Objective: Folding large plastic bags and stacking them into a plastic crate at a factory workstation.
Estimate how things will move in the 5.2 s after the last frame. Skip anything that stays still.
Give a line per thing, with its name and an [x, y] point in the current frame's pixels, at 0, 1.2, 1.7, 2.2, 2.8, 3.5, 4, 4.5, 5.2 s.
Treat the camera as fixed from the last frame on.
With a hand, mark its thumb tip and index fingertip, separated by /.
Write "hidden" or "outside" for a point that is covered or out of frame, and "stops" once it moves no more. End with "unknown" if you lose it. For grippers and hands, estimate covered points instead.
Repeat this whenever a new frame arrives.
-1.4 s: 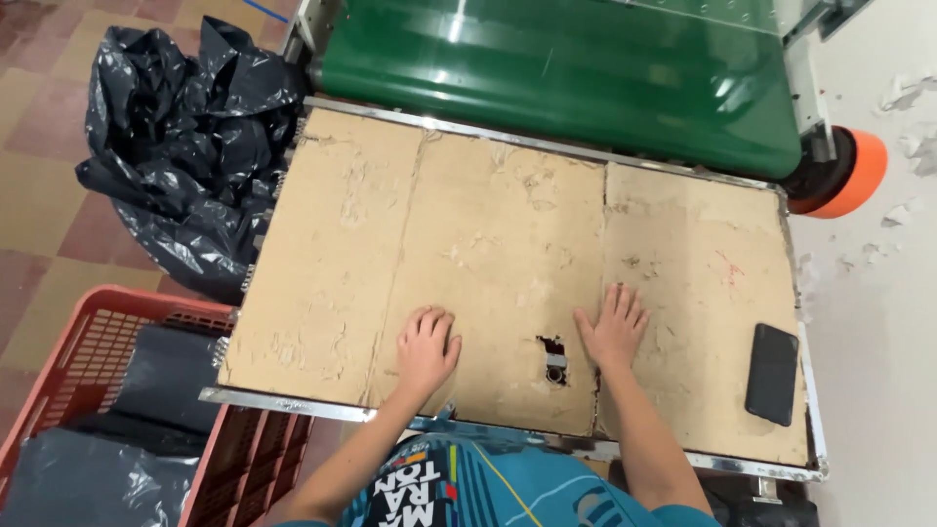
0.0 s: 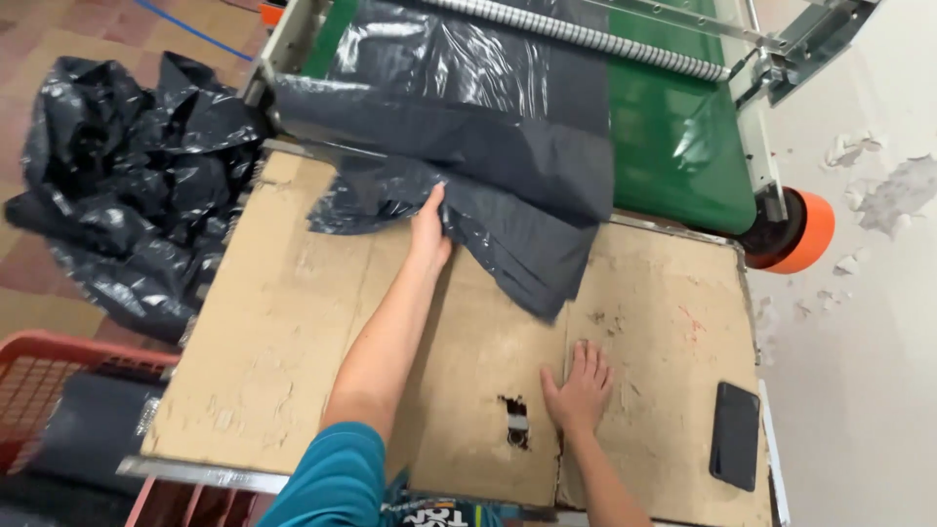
large dark gray plastic bag: [461, 129] [424, 403] [418, 386] [428, 359] [436, 345] [450, 358] [465, 373] [465, 278] [461, 311]
left hand: [442, 184]/[443, 184] [452, 522]/[420, 524] outside/[293, 520] [265, 504]/[286, 503] [196, 488]/[163, 504] unknown
right hand: [545, 369]/[578, 344] [591, 497]/[605, 490] [592, 523]/[595, 526] outside outside unknown

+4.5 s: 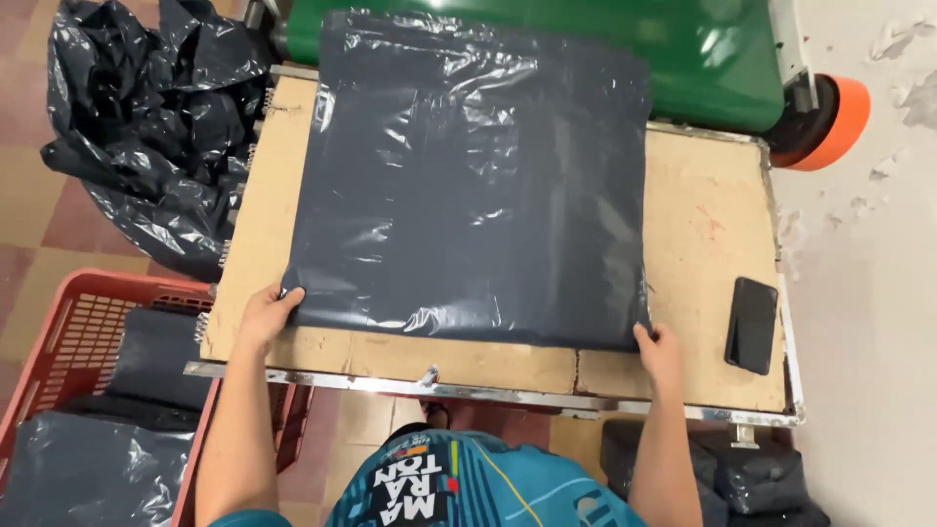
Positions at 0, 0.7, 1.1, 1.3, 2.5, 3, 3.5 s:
large dark gray plastic bag: [471, 187] [469, 218] [465, 227] [461, 226] [463, 215] [462, 211] [462, 231]
left hand: [305, 286]/[301, 288] [280, 310]/[271, 322] [366, 317]/[347, 297] [430, 297]/[430, 265] [471, 183]/[464, 154] [468, 181]/[463, 157] [348, 115]/[383, 128]
right hand: [636, 321]/[645, 334] [620, 352]/[632, 357] [546, 350]/[560, 333] [491, 297]/[491, 272] [594, 133]/[613, 123] [596, 121]/[608, 110] [621, 212]/[615, 198]

